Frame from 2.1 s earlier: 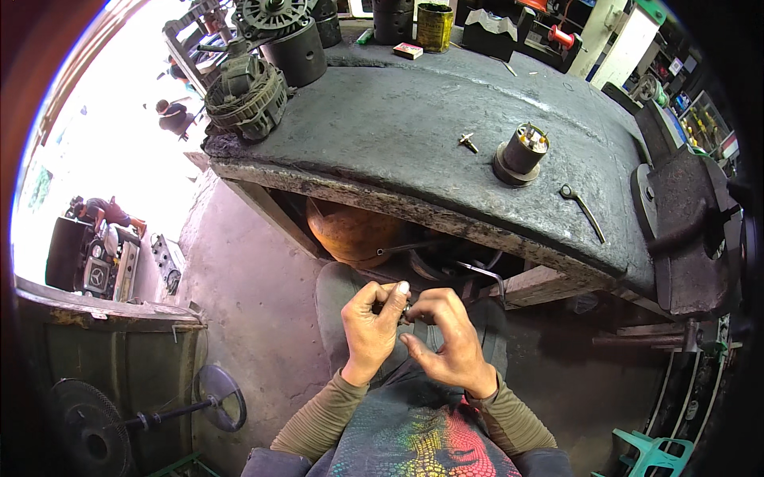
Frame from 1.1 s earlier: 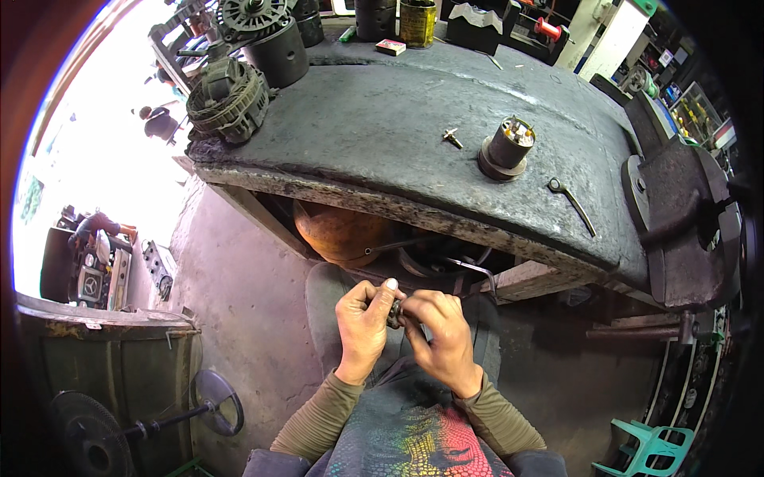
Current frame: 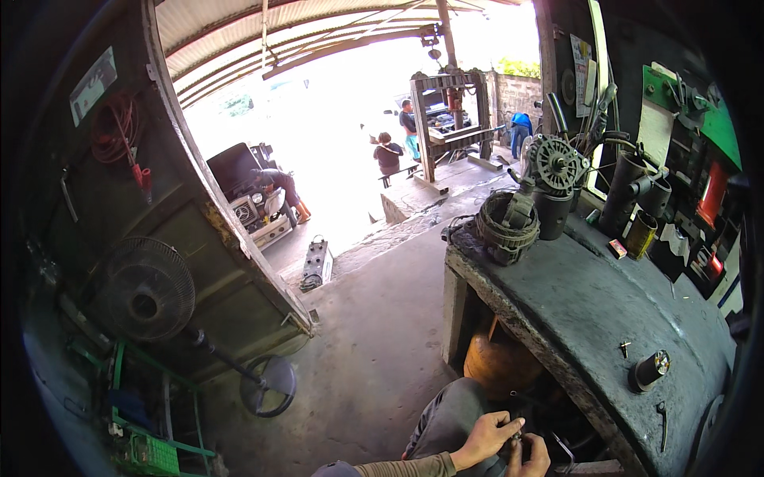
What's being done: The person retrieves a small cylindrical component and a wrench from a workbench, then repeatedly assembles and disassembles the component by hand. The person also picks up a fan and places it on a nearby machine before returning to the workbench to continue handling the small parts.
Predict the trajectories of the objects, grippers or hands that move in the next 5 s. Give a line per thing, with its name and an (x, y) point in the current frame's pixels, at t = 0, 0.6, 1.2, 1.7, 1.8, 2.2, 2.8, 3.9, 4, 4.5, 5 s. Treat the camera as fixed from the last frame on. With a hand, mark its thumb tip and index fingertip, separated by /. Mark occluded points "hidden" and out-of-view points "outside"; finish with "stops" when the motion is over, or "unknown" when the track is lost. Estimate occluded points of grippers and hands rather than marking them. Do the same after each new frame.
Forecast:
small black solenoid cap with metal studs: (517, 438) (510, 442) (501, 429) (501, 427) (501, 427) (508, 438) (503, 441) (508, 437) stops
left hand: (521, 420)/(505, 435) (516, 421)/(500, 436) (504, 409)/(491, 426) (504, 406)/(493, 421) (503, 410)/(492, 424) (507, 420)/(496, 433) (510, 419)/(498, 434) (513, 418)/(499, 431) (513, 417)/(498, 430) (514, 420)/(502, 432) (518, 420)/(507, 432)
right hand: (515, 445)/(521, 436) (513, 447)/(518, 437) (502, 431)/(512, 418) (503, 428)/(511, 416) (509, 429)/(517, 417) (510, 439)/(517, 430) (504, 449)/(517, 436) (508, 446)/(521, 436) (511, 442)/(523, 435) (511, 451)/(518, 439) (515, 453)/(522, 438)

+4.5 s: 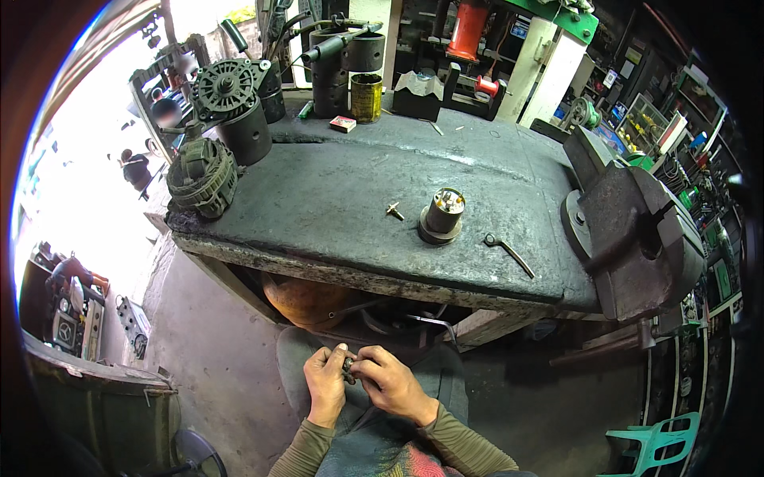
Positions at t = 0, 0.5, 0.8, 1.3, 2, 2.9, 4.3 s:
small black solenoid cap with metal studs: (350, 368) (351, 367) (361, 370) (362, 366) (357, 370) (361, 359) (369, 367)
left hand: (342, 346)/(340, 364) (345, 344)/(345, 361) (359, 345)/(360, 360) (355, 338)/(357, 356) (353, 342)/(360, 352) (350, 332)/(359, 344) (360, 343)/(356, 364)
right hand: (362, 377)/(355, 364) (368, 375)/(358, 361) (380, 381)/(365, 368) (376, 370)/(372, 358) (474, 217)/(471, 201) (422, 311)/(425, 309) (379, 359)/(384, 362)

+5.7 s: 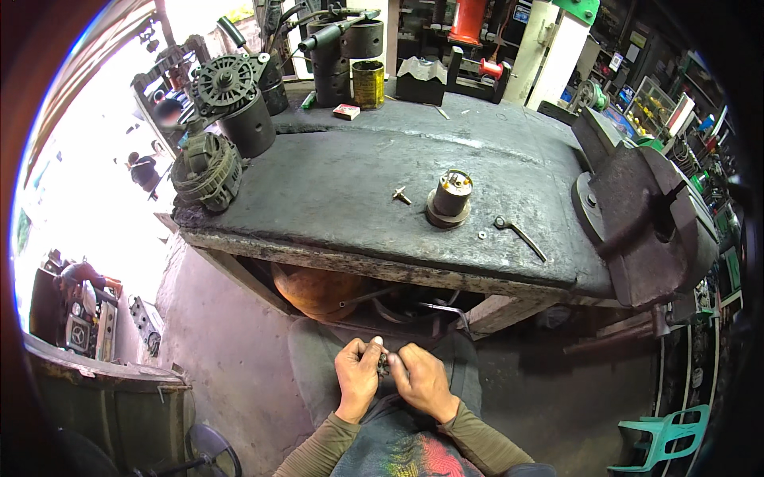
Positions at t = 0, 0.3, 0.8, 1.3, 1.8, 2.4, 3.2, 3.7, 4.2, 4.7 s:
right hand: (387, 362)/(398, 359) (391, 368)/(400, 359) (406, 363)/(399, 355) (407, 363)/(398, 354) (406, 364)/(399, 363) (406, 363)/(399, 359) (393, 367)/(400, 361) (389, 367)/(396, 356) (388, 366)/(394, 358) (383, 354)/(389, 349)

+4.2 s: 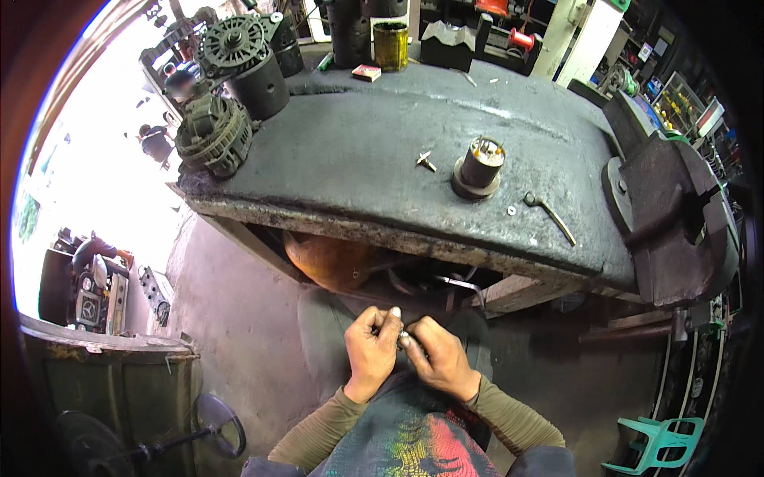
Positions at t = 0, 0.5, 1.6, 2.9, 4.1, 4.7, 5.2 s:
small black solenoid cap with metal studs: (401, 337) (396, 332) (550, 448) hidden (572, 441) outside outside
dark metal ring wrench: (552, 217) (552, 217) (532, 212) hidden hidden hidden hidden
left hand: (396, 311)/(388, 333) (388, 304)/(384, 325) (573, 421)/(550, 439) outside (574, 433)/(566, 441) outside outside
right hand: (402, 344)/(409, 337) (397, 331)/(403, 327) (541, 228)/(543, 222) (730, 344)/(724, 306) (724, 169)/(718, 162) outside outside

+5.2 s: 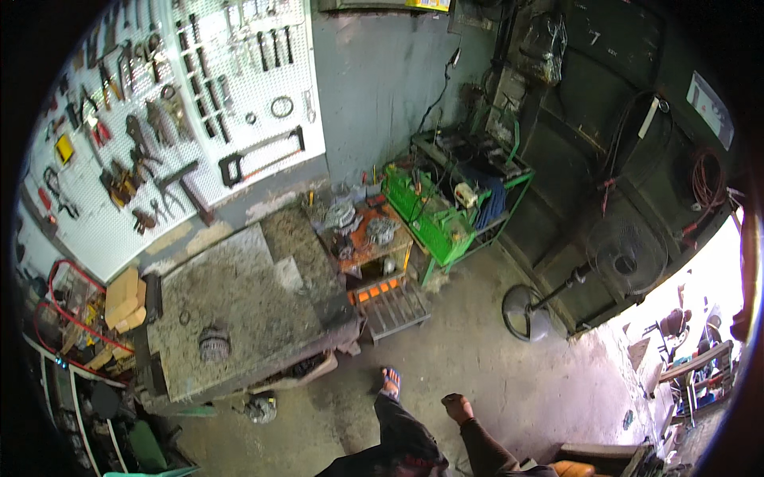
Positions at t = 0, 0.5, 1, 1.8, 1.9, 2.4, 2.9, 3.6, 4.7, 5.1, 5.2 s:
small black solenoid cap with metal studs: (314, 440) (312, 398) (329, 353) hidden hidden hidden hidden hidden hidden hidden hidden
left hand: (297, 473)/(304, 476) (315, 386)/(324, 391) (336, 340)/(337, 349) (380, 364)/(388, 373) (386, 378)/(396, 386) (378, 376)/(386, 381) (367, 363)/(369, 368) (375, 356)/(369, 359) (368, 385)/(372, 392) (372, 403)/(377, 408) (371, 410)/(377, 413)
right hand: (437, 405)/(440, 403) (430, 324)/(427, 321) (470, 374)/(469, 373) (477, 275)/(479, 274) (464, 282)/(464, 282) (467, 289)/(467, 290) (472, 306)/(470, 309) (466, 310)/(465, 311) (462, 329)/(464, 331) (464, 320)/(462, 319) (468, 320)/(466, 321)

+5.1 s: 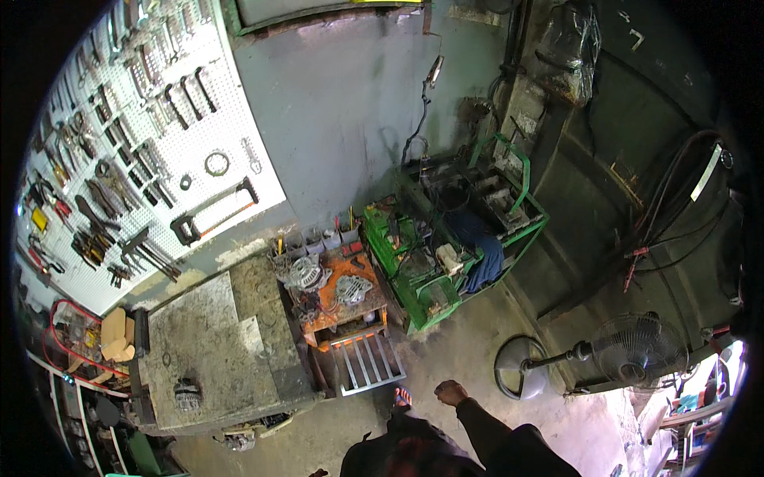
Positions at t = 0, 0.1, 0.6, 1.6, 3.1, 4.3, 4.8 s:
metal socket wrench: hidden hidden hidden (492, 168) outside hidden hidden
left hand: (321, 472)/(326, 475) (320, 476)/outside (346, 434)/(348, 436) (394, 301)/(394, 310) outside unknown
right hand: (434, 397)/(434, 394) (437, 401)/(436, 399) (542, 289)/(538, 288) (483, 170)/(483, 167) outside unknown

